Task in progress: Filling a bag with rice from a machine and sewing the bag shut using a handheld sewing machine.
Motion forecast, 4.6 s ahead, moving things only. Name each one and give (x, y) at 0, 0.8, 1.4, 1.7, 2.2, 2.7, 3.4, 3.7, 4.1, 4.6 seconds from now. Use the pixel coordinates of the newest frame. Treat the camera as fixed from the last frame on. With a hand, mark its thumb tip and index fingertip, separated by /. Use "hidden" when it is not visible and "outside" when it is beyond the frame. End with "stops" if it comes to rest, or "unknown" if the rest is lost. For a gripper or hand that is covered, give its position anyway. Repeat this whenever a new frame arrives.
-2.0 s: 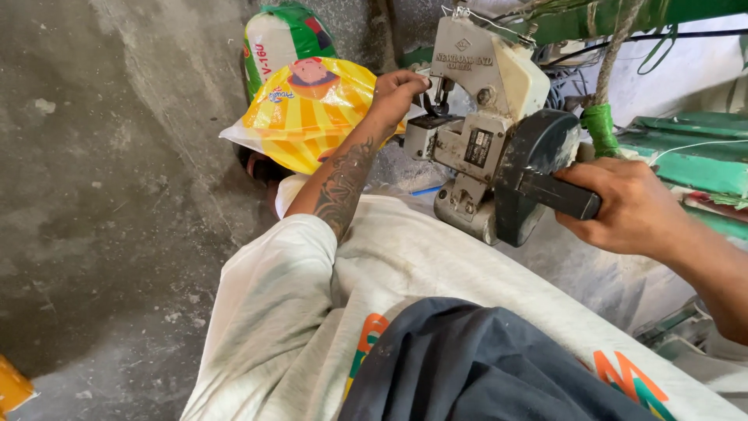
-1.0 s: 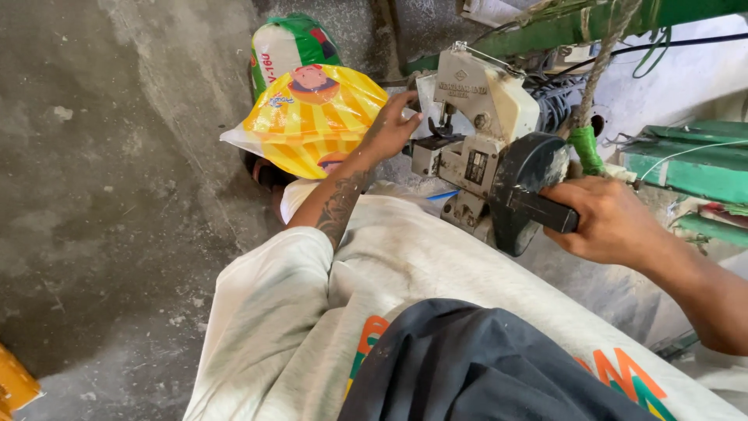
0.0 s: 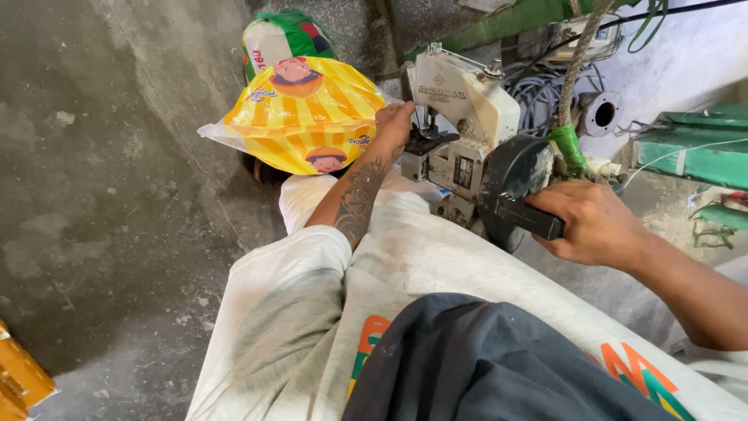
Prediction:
handheld bag sewing machine: (480, 156) (479, 161) (486, 157) (497, 160) (492, 159) (489, 156) (499, 154) (500, 155) (499, 144) (481, 121)
white sewing thread: hidden hidden hidden hidden (429, 115) (423, 116) (411, 131) (406, 141) (415, 120) (419, 101)
left hand: (412, 102)/(413, 113) (382, 134)/(375, 143) (372, 123)/(360, 134) (374, 117)/(370, 133) (407, 115)/(394, 124) (395, 129)/(390, 134) (368, 147)/(360, 148) (353, 165)/(347, 168) (349, 163)/(343, 170) (267, 188)/(262, 193)
right hand: (541, 230)/(531, 206) (539, 231)/(533, 217) (543, 254)/(533, 231) (537, 263)/(532, 238) (553, 211)/(550, 195) (539, 212)/(544, 203) (544, 210)/(542, 192) (543, 209)/(542, 191) (540, 192)/(539, 170) (512, 164)/(498, 148)

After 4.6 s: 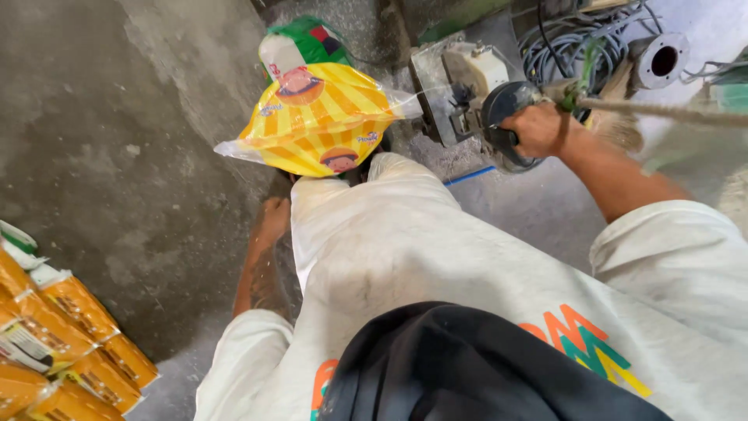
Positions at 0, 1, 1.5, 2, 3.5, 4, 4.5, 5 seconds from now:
yellow rice bag: (318, 120) (318, 120) (318, 120) (318, 120) (318, 120) (318, 120) (336, 117) (327, 117)
white sewing thread: (421, 94) hidden hidden hidden (154, 118) (211, 134) hidden hidden
left hand: (286, 198)/(284, 203) (232, 141)/(221, 149) unknown
right hand: (519, 146)/(503, 130) (372, 281)/(380, 276) (320, 314)/(320, 315) (303, 352)/(304, 354) (374, 252)/(374, 248) (401, 168)/(408, 161) (388, 165)/(393, 157) (419, 224)/(418, 224)

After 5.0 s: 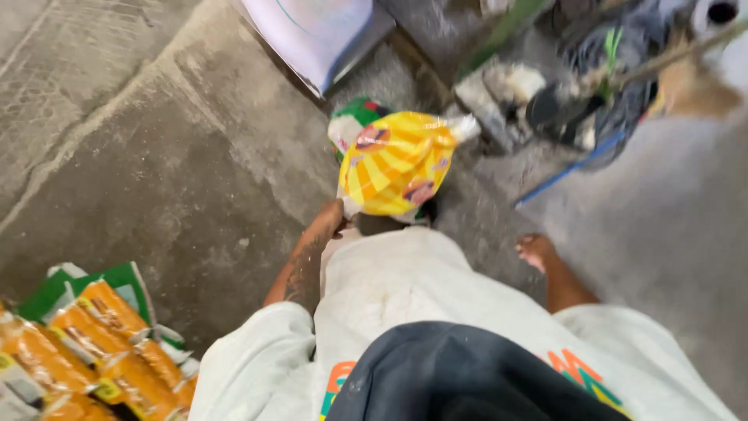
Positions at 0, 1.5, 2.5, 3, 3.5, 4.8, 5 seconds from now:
yellow rice bag: (397, 164) (413, 176) (428, 195) (471, 281) (499, 300) (488, 292) (492, 291)
left hand: (342, 203)/(352, 214) (387, 216)/(391, 228) (433, 255)/(427, 253) (463, 340)/(462, 339) (508, 373)/(502, 368) (487, 345)/(488, 345) (495, 336)/(497, 337)
right hand: (508, 242)/(507, 242) (452, 184)/(482, 178) (507, 215)/(502, 211) (541, 298)/(537, 297) (581, 322)/(569, 312) (544, 301)/(540, 295) (550, 294)/(550, 292)

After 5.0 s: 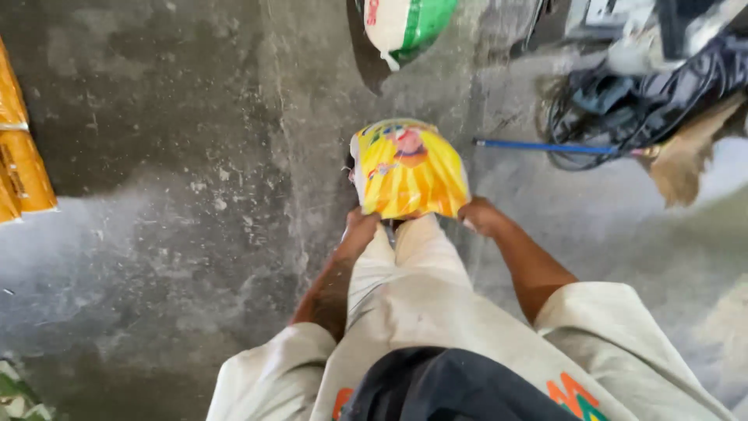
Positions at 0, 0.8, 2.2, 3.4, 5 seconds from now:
yellow rice bag: (409, 172) (431, 175) (407, 211) hidden outside
left hand: (381, 206)/(381, 210) (377, 198)/(376, 187) (168, 211)/(172, 212) outside unknown
right hand: (458, 208)/(459, 208) (477, 211)/(476, 207) (382, 190)/(414, 174) outside unknown

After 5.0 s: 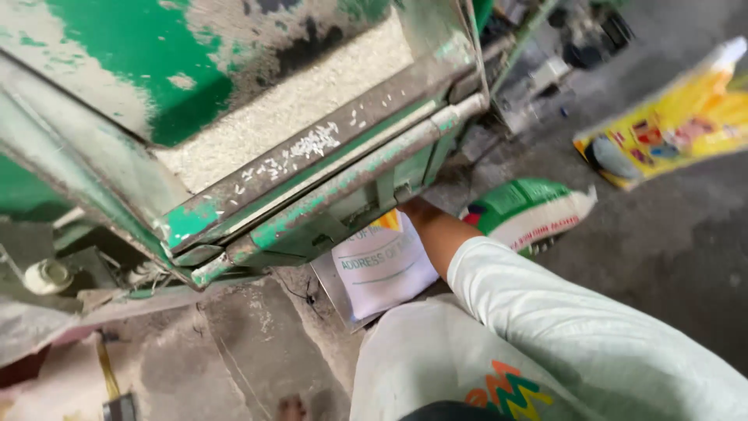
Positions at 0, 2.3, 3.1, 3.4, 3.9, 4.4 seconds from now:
yellow rice bag: (389, 219) (383, 235) (364, 227) (354, 229) (367, 220) (360, 227)
right hand: (386, 168)/(382, 157) (397, 256)/(398, 253) (430, 150)/(420, 142) (429, 140)/(419, 132) (438, 157)/(429, 149) (417, 173)/(416, 164)

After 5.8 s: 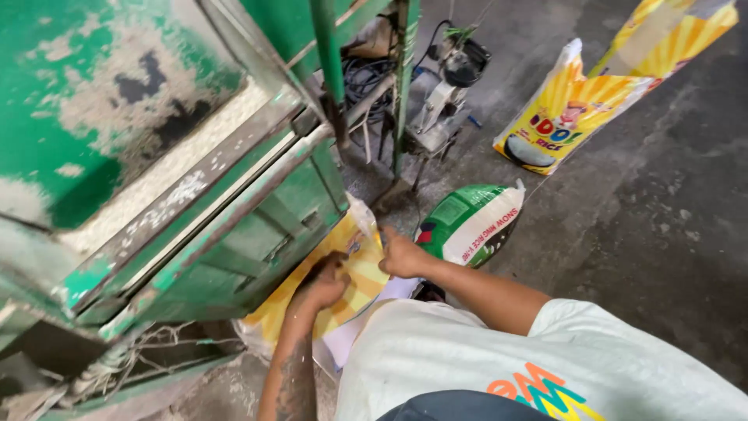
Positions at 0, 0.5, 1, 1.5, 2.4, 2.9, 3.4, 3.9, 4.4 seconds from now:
yellow rice bag: (321, 287) (321, 285) (322, 280) (316, 275) (314, 271) (317, 267) (325, 277) (319, 291) (321, 284)
green chute lever: (327, 56) (327, 56) (327, 84) (360, 113) (369, 116) hidden hidden hidden (333, 85)
left hand: (344, 282)/(339, 261) (366, 283)/(349, 284) (361, 284)/(352, 295) (364, 277)/(344, 265) (367, 276)/(355, 274) (373, 282)/(365, 283) (373, 282)/(365, 278) (371, 346)/(357, 349) (373, 340)/(346, 345)
right hand: (385, 263)/(385, 227) (371, 284)/(369, 233) (323, 109)/(330, 90) (333, 106)/(342, 101) (343, 114)/(355, 114) (350, 112)/(360, 113) (347, 127)/(352, 129) (377, 329)/(360, 319) (359, 326)/(363, 323)

